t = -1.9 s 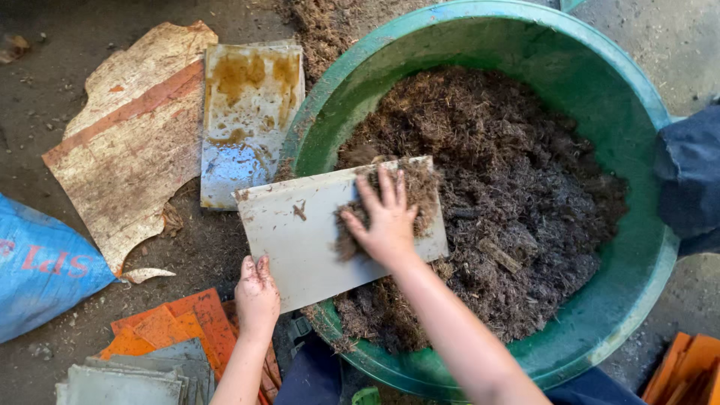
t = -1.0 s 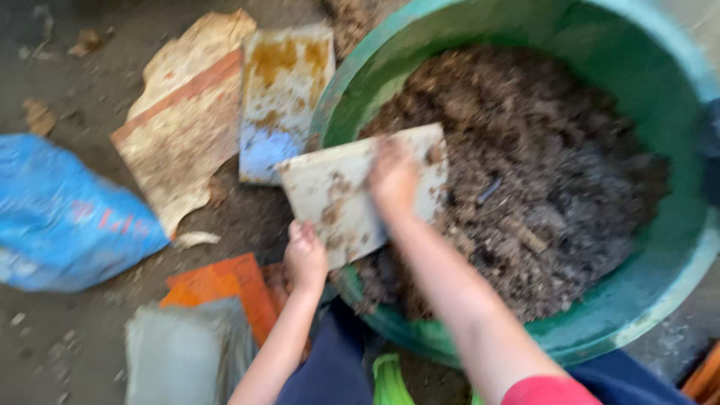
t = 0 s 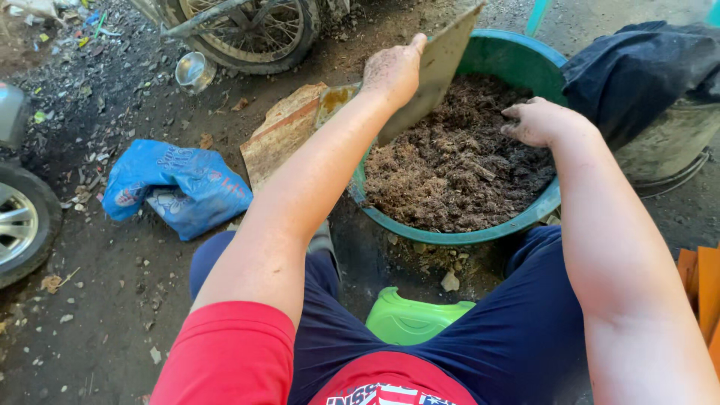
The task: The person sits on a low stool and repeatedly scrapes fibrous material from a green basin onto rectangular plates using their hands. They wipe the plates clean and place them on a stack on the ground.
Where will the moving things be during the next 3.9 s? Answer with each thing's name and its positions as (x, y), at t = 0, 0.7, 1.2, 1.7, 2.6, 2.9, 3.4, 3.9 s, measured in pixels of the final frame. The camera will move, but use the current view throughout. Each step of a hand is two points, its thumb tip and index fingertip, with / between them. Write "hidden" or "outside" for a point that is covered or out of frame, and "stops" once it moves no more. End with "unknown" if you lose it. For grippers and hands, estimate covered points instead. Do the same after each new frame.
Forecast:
pale rectangular plate: (436, 70) (410, 101) (224, 84) (218, 272) (249, 243) stops
pale rectangular plate: (335, 101) (335, 101) (335, 101) (335, 101) (335, 101) (332, 112) (329, 98) (312, 91)
left hand: (411, 53)/(424, 39) (390, 67)/(402, 52) (150, 86)/(132, 73) (186, 324)/(185, 320) (314, 167)/(303, 168) (318, 165)/(311, 169) (310, 150)/(304, 155) (261, 112)/(257, 119)
right hand: (494, 134)/(495, 112) (492, 126)/(493, 106) (485, 129)/(484, 108) (497, 144)/(497, 124) (423, 242)/(430, 213) (426, 248)/(433, 222) (419, 247)/(426, 221) (409, 242)/(414, 217)

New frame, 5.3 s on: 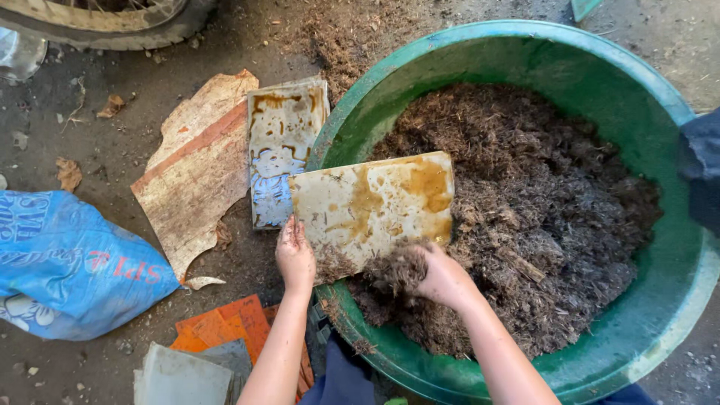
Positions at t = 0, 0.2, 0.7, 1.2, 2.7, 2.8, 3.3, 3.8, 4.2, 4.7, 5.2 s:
pale rectangular plate: (372, 214) (372, 213) (372, 214) (376, 214) (376, 211) (379, 211) (388, 211) (386, 204) (390, 203) (389, 206) (378, 204)
clump of brown fibre: (399, 271) (367, 236) (429, 185) (352, 196) (507, 204) (529, 203) (469, 213) (392, 229) (348, 184) (426, 186) (341, 199)
left hand: (299, 224)/(294, 216) (303, 225)/(296, 216) (304, 230)/(297, 222) (305, 227)/(295, 212) (310, 216)/(299, 201) (313, 220)/(303, 204) (324, 214)/(318, 199) (340, 265)/(335, 249) (347, 259)/(338, 246) (350, 258)/(340, 244) (301, 231)/(305, 222)
right hand: (419, 289)/(408, 247) (351, 262)/(373, 209) (415, 196)/(419, 175) (336, 203)/(333, 169) (460, 198)/(457, 163) (479, 203)/(468, 173) (458, 231)/(463, 192) (381, 262)/(375, 236) (333, 213)/(321, 197) (414, 187)/(417, 177) (326, 213)/(333, 190)

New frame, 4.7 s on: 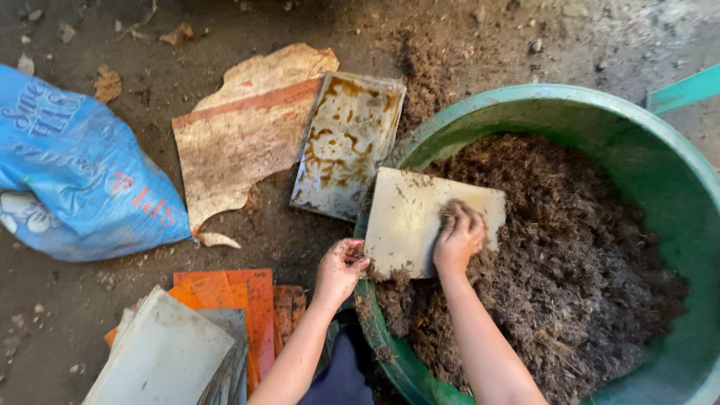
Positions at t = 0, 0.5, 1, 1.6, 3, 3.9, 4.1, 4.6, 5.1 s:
pale rectangular plate: (433, 225) (439, 223) (423, 231) (374, 226) (413, 213) (405, 231) (406, 233) (407, 242) (400, 239)
clump of brown fibre: (458, 217) (389, 204) (455, 251) (383, 219) hidden hidden (503, 276) (402, 245) (435, 244)
left hand: (367, 262)/(360, 245) (330, 221)/(335, 213) (360, 232)/(353, 220) (312, 220)/(302, 212) (307, 209)/(299, 202) (347, 259)/(341, 243) (347, 247)/(339, 229) (345, 240)/(337, 234) (336, 239)/(331, 235)
right hand: (448, 215)/(452, 206) (369, 213)/(383, 193) (448, 247)/(455, 238) (378, 226)/(379, 204) (531, 233)/(514, 226) (464, 311)/(490, 271) (492, 292)/(513, 266) (354, 251)/(369, 218) (424, 235)/(429, 216)

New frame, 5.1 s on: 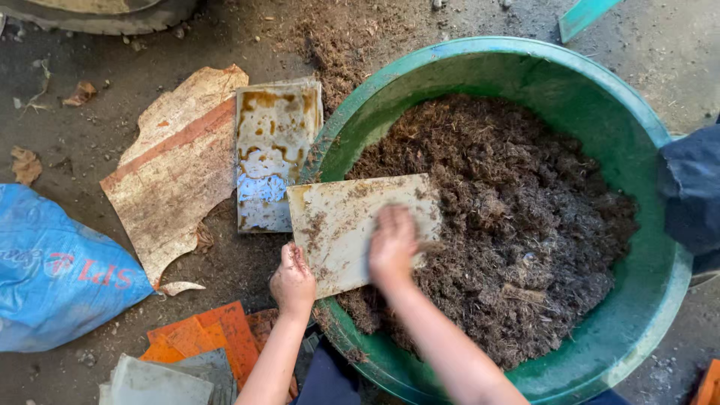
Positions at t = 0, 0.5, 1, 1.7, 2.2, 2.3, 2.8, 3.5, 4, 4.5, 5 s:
pale rectangular plate: (363, 232) (360, 234) (365, 229) (366, 230) (376, 231) (376, 230) (389, 223) (391, 222) (381, 230) (381, 232) (385, 227)
clump of brown fibre: (396, 227) (469, 210) (366, 257) (461, 230) (428, 225) (386, 238) (333, 248) (325, 213) (416, 180) (420, 195) (326, 249)
left hand: (299, 250)/(295, 247) (296, 254)/(291, 248) (301, 252)/(295, 245) (302, 250)/(298, 246) (309, 248)/(306, 243) (307, 251)/(304, 245) (330, 297)/(324, 286) (335, 295)/(324, 283) (330, 297)/(321, 289) (328, 298)/(319, 288) (319, 298)/(321, 289)
right hand: (383, 222)/(384, 201) (427, 199)/(431, 174) (345, 264)/(351, 235) (460, 225)/(468, 190) (423, 242)/(429, 216) (389, 257)/(394, 218) (321, 271)/(311, 247) (317, 227)/(313, 217) (410, 170)/(407, 164) (417, 193)/(414, 190) (321, 259)/(317, 247)

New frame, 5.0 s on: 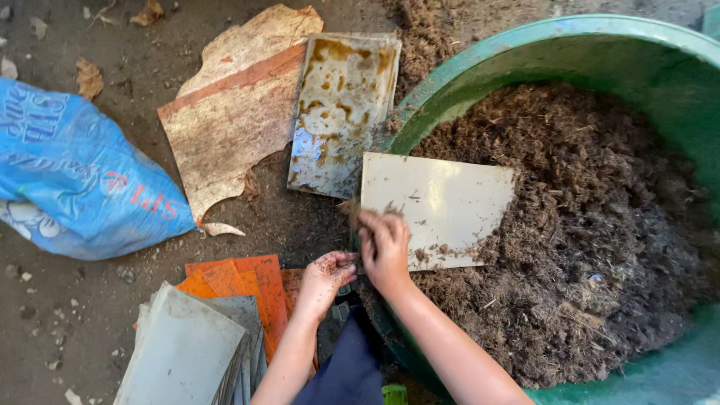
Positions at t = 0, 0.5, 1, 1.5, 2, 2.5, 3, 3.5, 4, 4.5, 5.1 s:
pale rectangular plate: (434, 211) (430, 213) (411, 214) (372, 217) (387, 214) (389, 214) (416, 213) (434, 212) (430, 209) (440, 181) (447, 155)
clump of brown fibre: (371, 222) (388, 230) (448, 235) (544, 230) (416, 215) (502, 222) (532, 253) (532, 235) (387, 206) (374, 202) (406, 169)
left hand: (351, 268)/(353, 258) (338, 245)/(345, 242) (337, 241)/(335, 234) (298, 232)/(290, 230) (310, 209)/(291, 181) (318, 215)/(307, 190) (341, 209)/(335, 207) (360, 213)/(359, 214) (317, 224)/(339, 207) (322, 219)/(334, 191) (368, 176)/(362, 167)
right hand: (364, 231)/(363, 218) (374, 241)/(380, 221) (432, 236)/(437, 217) (514, 240)/(529, 215) (375, 225)/(387, 193) (485, 225)/(499, 198) (491, 261)/(538, 223) (516, 254)/(537, 226) (362, 239)/(352, 212) (354, 215)/(347, 187) (371, 180)/(367, 152)

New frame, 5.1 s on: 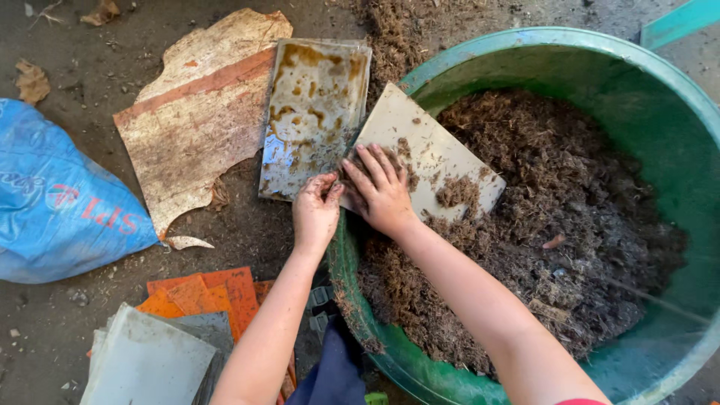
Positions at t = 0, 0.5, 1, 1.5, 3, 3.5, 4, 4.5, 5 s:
pale rectangular plate: (420, 160) (400, 174) (407, 180) (407, 184) (304, 229) (311, 231) (349, 246) (354, 222) (352, 139)
clump of brown fibre: (380, 174) (481, 184) (440, 134) (392, 177) (429, 224) (368, 165) (470, 214) hidden hidden
left hand: (342, 182)/(336, 173) (337, 197)/(329, 187) (331, 200)/(323, 190) (333, 162)/(331, 166) (203, 252)/(193, 246) (224, 256)/(211, 253) (262, 270)/(253, 266) (278, 225)/(279, 220) (282, 152)/(263, 120)
right hand: (346, 186)/(341, 158) (468, 177)/(476, 159) (419, 133)/(425, 112) (373, 180)/(395, 157) (416, 240)/(424, 215) (339, 182)/(338, 157) (460, 218)/(459, 203) (374, 247)/(368, 221) (556, 199)/(551, 163)

